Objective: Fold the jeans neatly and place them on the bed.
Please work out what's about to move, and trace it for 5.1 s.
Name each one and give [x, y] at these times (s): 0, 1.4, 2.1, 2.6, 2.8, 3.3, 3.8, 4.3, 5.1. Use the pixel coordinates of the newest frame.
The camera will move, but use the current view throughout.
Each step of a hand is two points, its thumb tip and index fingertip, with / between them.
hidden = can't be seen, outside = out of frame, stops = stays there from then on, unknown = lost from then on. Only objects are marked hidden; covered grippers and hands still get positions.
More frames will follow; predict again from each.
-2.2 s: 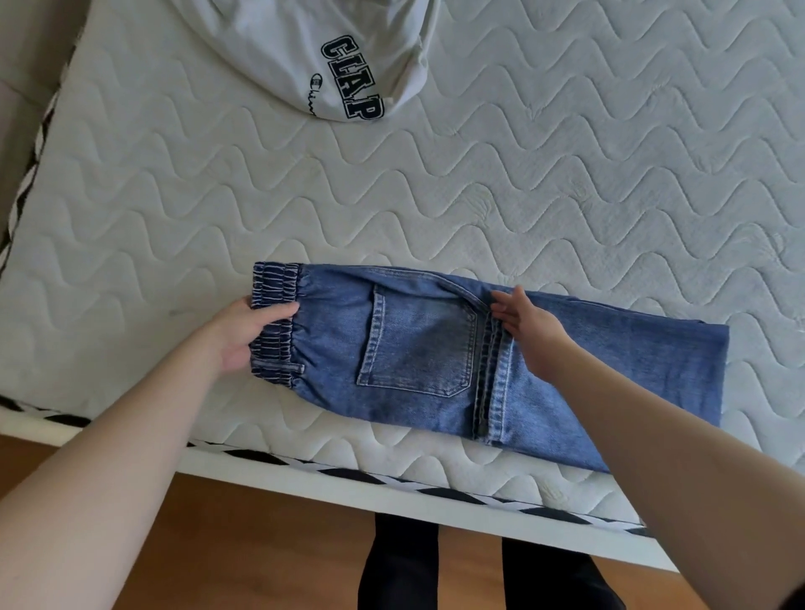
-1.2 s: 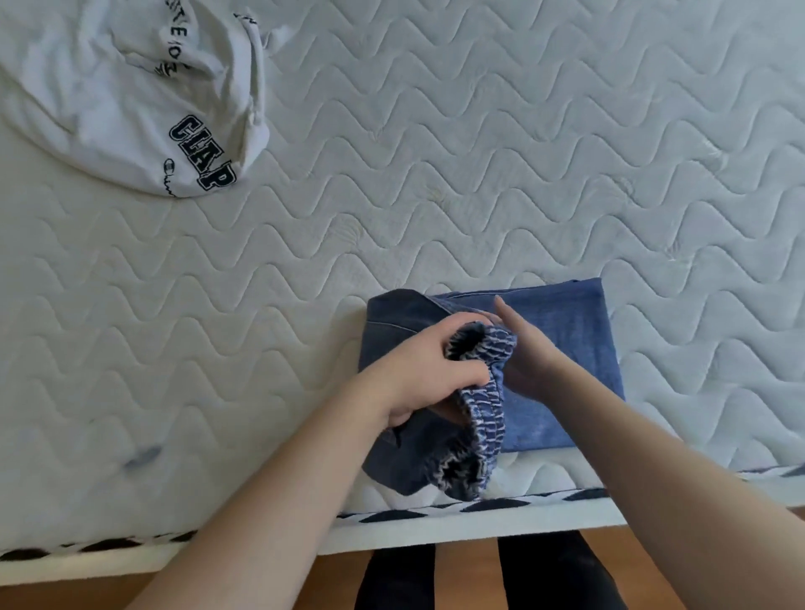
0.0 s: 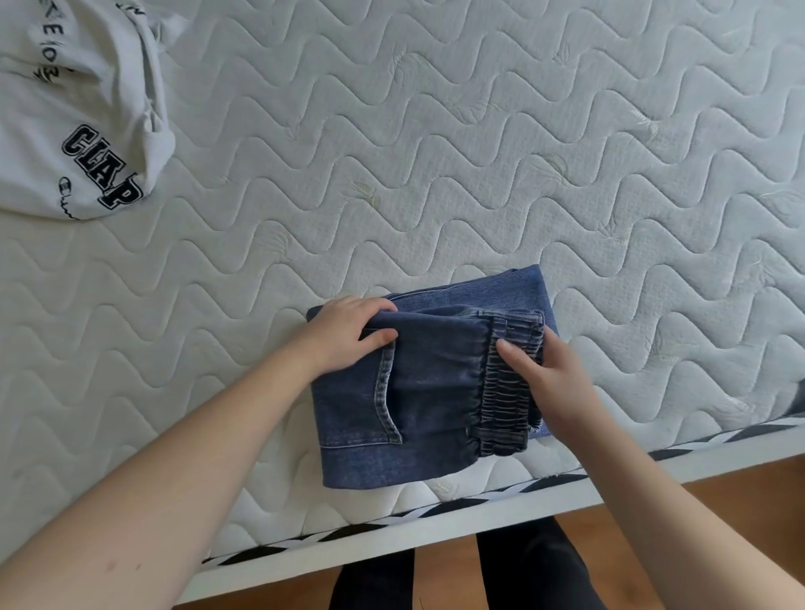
blue jeans: [434, 384] [447, 377] [440, 366] [444, 371] [447, 368] [439, 371] [440, 375] [475, 418] hidden
left hand: [395, 331]/[390, 316] [405, 321]/[418, 300] [419, 386]/[414, 346] [409, 407]/[394, 366] [433, 402]/[420, 363] [339, 375]/[304, 356] [359, 383]/[345, 370] [371, 430]/[339, 391] unknown
right hand: [496, 341]/[494, 331] [514, 352]/[544, 324] [460, 354]/[473, 311] [487, 367]/[517, 324] [489, 365]/[516, 324] [495, 359]/[550, 328] [497, 366]/[522, 329] [563, 396]/[580, 358] unknown

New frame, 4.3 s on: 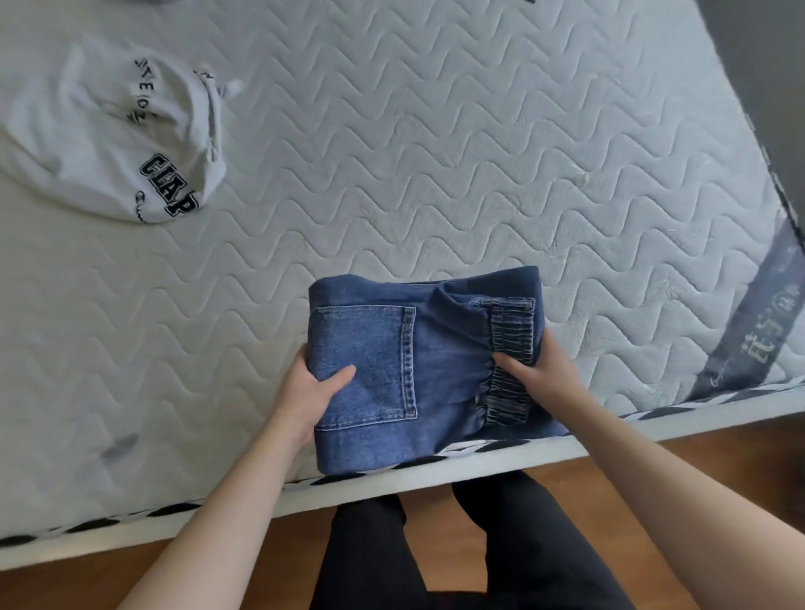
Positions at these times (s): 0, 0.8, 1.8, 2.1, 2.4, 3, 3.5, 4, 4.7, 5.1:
blue jeans: [431, 369] outside hidden hidden hidden hidden outside outside outside outside
left hand: [356, 370]/[336, 346] outside/[436, 463] unknown
right hand: [496, 356]/[509, 330] outside unknown

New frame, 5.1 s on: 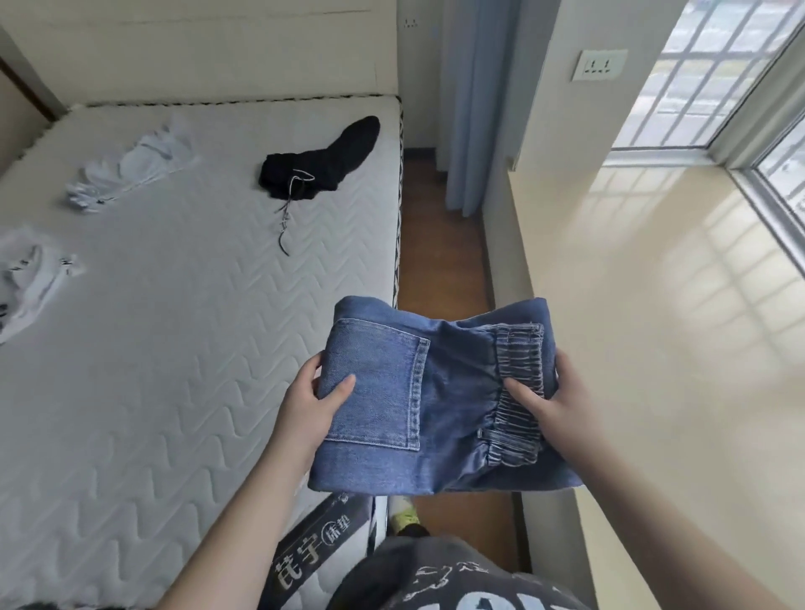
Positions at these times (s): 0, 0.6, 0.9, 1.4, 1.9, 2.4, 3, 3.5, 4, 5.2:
blue jeans: [440, 400] [387, 301] [381, 281] [347, 302] [315, 328] [307, 337] [309, 340] [301, 329] stops
left hand: [356, 377]/[339, 351] [309, 293]/[296, 271] [307, 269]/[299, 262] [284, 294]/[279, 291] [262, 319]/[258, 312] [263, 324]/[250, 324] [267, 306]/[262, 309] [269, 323]/[253, 316] [282, 340]/[263, 337] [349, 378]/[352, 382]
right hand: [507, 380]/[524, 357] [440, 279]/[455, 260] [431, 261]/[438, 237] [394, 299]/[394, 296] [360, 332]/[362, 329] [341, 316]/[361, 318] [342, 315]/[351, 313] [308, 324]/[311, 305] [306, 340]/[304, 325] [359, 354]/[363, 358]

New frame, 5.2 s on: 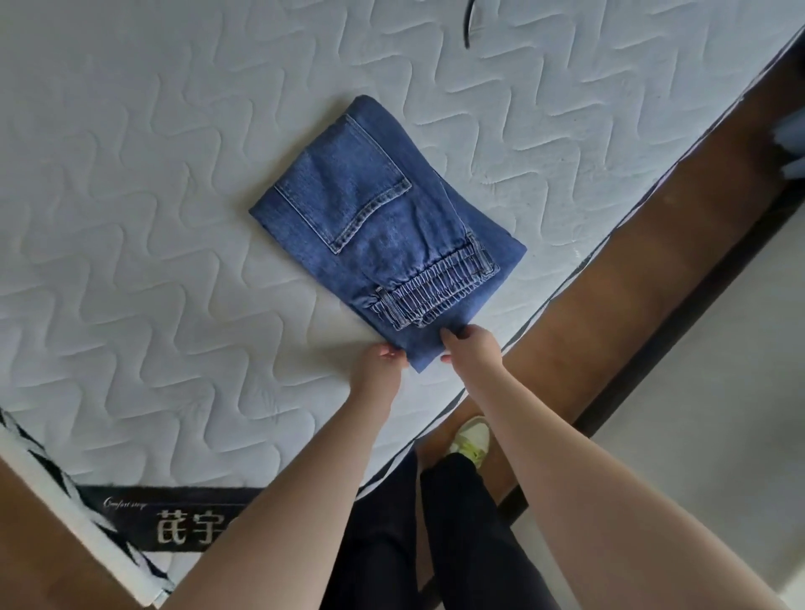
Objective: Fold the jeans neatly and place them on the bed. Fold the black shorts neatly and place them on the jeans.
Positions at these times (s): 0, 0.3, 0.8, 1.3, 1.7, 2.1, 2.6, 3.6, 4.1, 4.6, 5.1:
left hand: [401, 353]/[403, 359] [384, 369]/[386, 368] [484, 410]/[474, 395] outside unknown
right hand: [444, 329]/[444, 337] [445, 362]/[439, 372] [584, 452]/[573, 420] outside unknown

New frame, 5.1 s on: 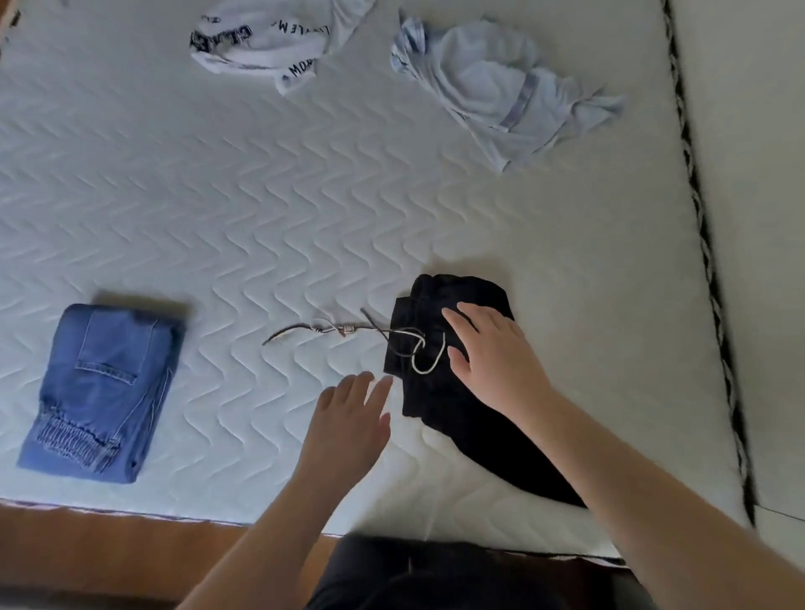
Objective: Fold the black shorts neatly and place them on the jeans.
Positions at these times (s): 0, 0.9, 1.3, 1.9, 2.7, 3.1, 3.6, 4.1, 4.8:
black drawstring shorts: [478, 396] [484, 392] [480, 395] [424, 393] [407, 462] [367, 460] [254, 475] [132, 534] [89, 546]
left hand: [381, 427]/[382, 387] [421, 389]/[398, 374] [413, 390]/[408, 387] [331, 353]/[341, 322] [323, 423]/[352, 390] [276, 420]/[302, 387] [144, 460]/[195, 424] outside/[1, 457] outside
right hand: [453, 347]/[451, 308] [433, 307]/[419, 295] [447, 311]/[450, 305] [453, 305]/[475, 309] [406, 343]/[403, 358] [466, 369]/[462, 372] [410, 416]/[403, 406] [289, 481]/[279, 489] [349, 397]/[349, 379]

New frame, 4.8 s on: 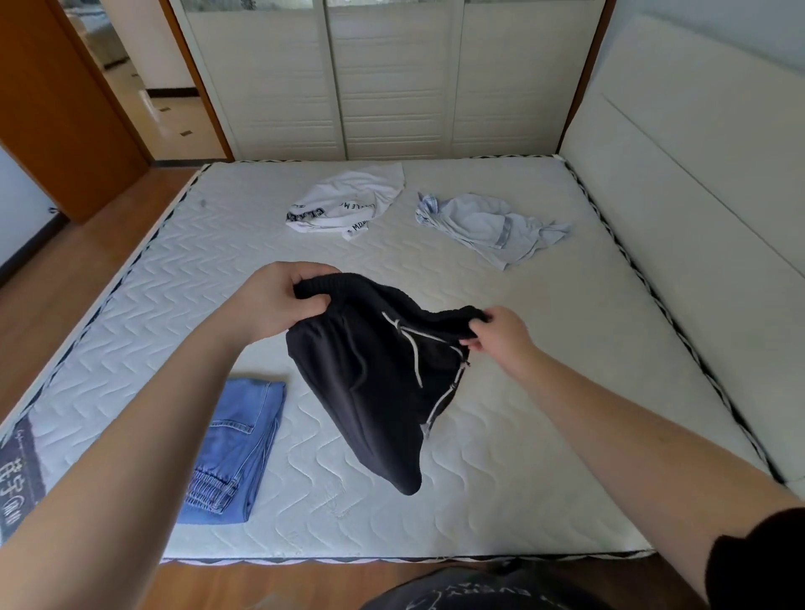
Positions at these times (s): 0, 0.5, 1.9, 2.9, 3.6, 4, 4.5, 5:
black drawstring shorts: [377, 371] [382, 346] [382, 333] [392, 353] [407, 325] [390, 322] [403, 329] [424, 331]
left hand: [326, 300]/[351, 279] [286, 272]/[303, 260] [326, 225]/[348, 224] [410, 305]/[400, 295] [359, 310]/[356, 302] [321, 270]/[328, 242] [314, 264]/[301, 251] [342, 236]/[314, 243]
right hand: [475, 326]/[470, 324] [502, 250]/[494, 245] [441, 322]/[430, 320] [411, 275]/[392, 264] [485, 259]/[462, 259] [499, 242]/[476, 226] [512, 253]/[506, 237] [529, 277]/[553, 264]

